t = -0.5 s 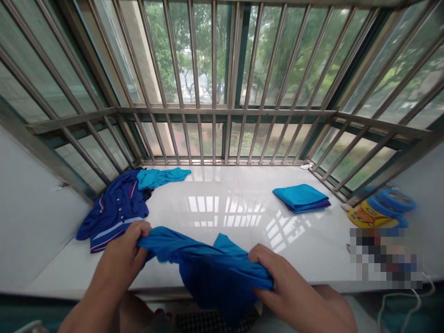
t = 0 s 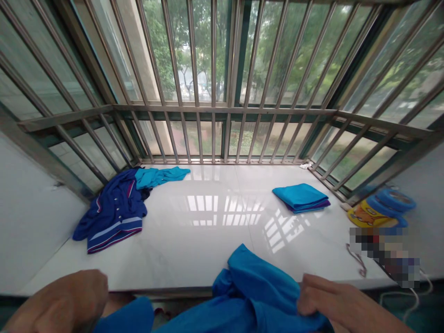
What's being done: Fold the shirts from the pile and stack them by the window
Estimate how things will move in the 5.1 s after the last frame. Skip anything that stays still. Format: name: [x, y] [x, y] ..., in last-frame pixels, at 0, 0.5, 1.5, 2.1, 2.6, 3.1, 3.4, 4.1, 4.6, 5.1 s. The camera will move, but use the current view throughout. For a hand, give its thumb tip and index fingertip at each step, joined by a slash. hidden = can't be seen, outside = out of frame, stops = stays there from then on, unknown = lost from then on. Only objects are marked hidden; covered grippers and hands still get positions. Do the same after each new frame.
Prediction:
blue T-shirt with white print: [217, 270] [220, 267] [226, 237] [221, 236] [213, 235] [217, 238] stops

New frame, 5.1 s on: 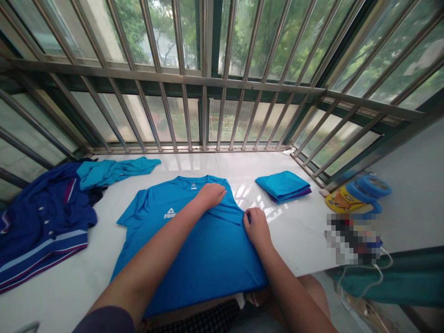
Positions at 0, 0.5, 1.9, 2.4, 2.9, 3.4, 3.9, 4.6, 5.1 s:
left hand: [225, 193]/[222, 196] [230, 188]/[229, 178] [135, 210]/[131, 211] [144, 231]/[146, 219] [136, 232]/[144, 222] [133, 229]/[142, 222] [133, 228]/[139, 226] [162, 205]/[163, 195] [154, 189]/[151, 188]
right hand: [245, 214]/[245, 215] [247, 212]/[246, 215] [245, 213]/[245, 212] [182, 216]/[183, 209] [171, 198]/[174, 196] [153, 186]/[158, 185] [146, 234]/[150, 231] [165, 229]/[168, 214] [226, 181]/[228, 182]

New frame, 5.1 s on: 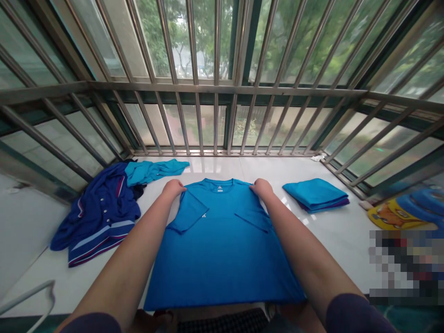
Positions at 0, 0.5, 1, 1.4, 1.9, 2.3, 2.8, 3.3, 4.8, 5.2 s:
blue T-shirt with white print: [222, 240] [224, 244] [223, 249] [223, 249] [222, 253] [220, 256] [222, 254] [221, 255] [224, 248] [226, 247]
left hand: [185, 189]/[183, 188] [182, 198]/[178, 197] [175, 207]/[178, 205] [186, 205]/[185, 203] [174, 209]/[177, 208] [173, 244]/[176, 234] [191, 224]/[190, 210] [182, 217]/[177, 215] [189, 239]/[186, 219] [181, 223]/[179, 209]
right hand: [252, 186]/[254, 186] [260, 199]/[259, 199] [264, 209]/[261, 209] [253, 205]/[250, 199] [264, 211]/[257, 208] [272, 248]/[260, 237] [249, 226]/[250, 210] [259, 217]/[259, 214] [253, 224]/[251, 209] [263, 209]/[259, 199]

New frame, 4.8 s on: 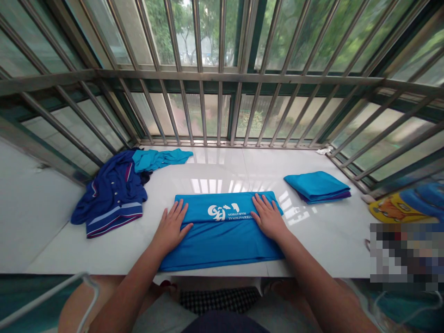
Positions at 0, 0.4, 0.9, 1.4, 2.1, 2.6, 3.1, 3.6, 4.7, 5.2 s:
blue T-shirt with white print: [223, 231] [224, 231] [225, 222] [224, 234] [225, 233] [229, 231] [238, 229] [252, 228] [249, 214] [278, 200]
left hand: [190, 222]/[188, 204] [183, 207]/[182, 195] [187, 192]/[184, 191] [169, 253]/[173, 248] [188, 220]/[189, 208] [185, 222]/[182, 222] [187, 245]/[190, 235] [182, 217]/[186, 218] [192, 224]/[194, 226] [193, 224]/[193, 227]
right hand: [252, 212]/[251, 198] [262, 199]/[259, 189] [260, 192]/[259, 191] [280, 243]/[271, 240] [260, 214]/[262, 203] [276, 221]/[276, 220] [300, 238]/[290, 225] [300, 218]/[305, 221] [255, 201]/[251, 197] unknown

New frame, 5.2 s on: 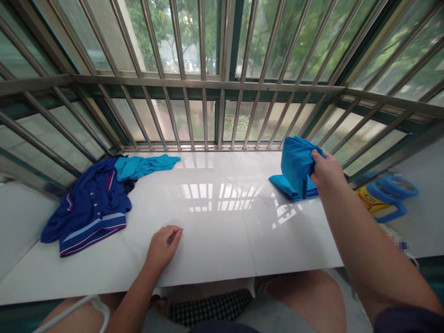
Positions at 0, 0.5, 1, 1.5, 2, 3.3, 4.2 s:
blue T-shirt with white print: [256, 204] [278, 194] [296, 186] stops
turquoise T-shirt with green logo: [142, 166] [142, 166] [142, 166] [142, 166] [144, 164] [226, 181] [221, 238]
left hand: [181, 231]/[182, 233] [181, 231]/[181, 235] [181, 231]/[182, 236] [157, 205]/[159, 203] [143, 177]/[139, 178] [135, 182]/[140, 176] [155, 232]/[149, 226]

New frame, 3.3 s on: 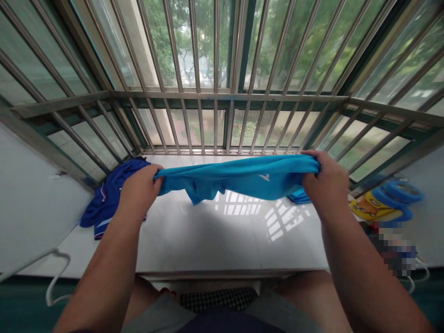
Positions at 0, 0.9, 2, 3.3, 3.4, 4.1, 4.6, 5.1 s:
turquoise T-shirt with green logo: [236, 178] [229, 231] [225, 227] [224, 228] [224, 228] [219, 228] [214, 228] [214, 227]
left hand: [160, 177]/[163, 173] [170, 224]/[165, 219] [184, 238]/[174, 213] unknown
right hand: [307, 172]/[302, 154] [224, 212]/[225, 210] [188, 212]/[183, 212] unknown

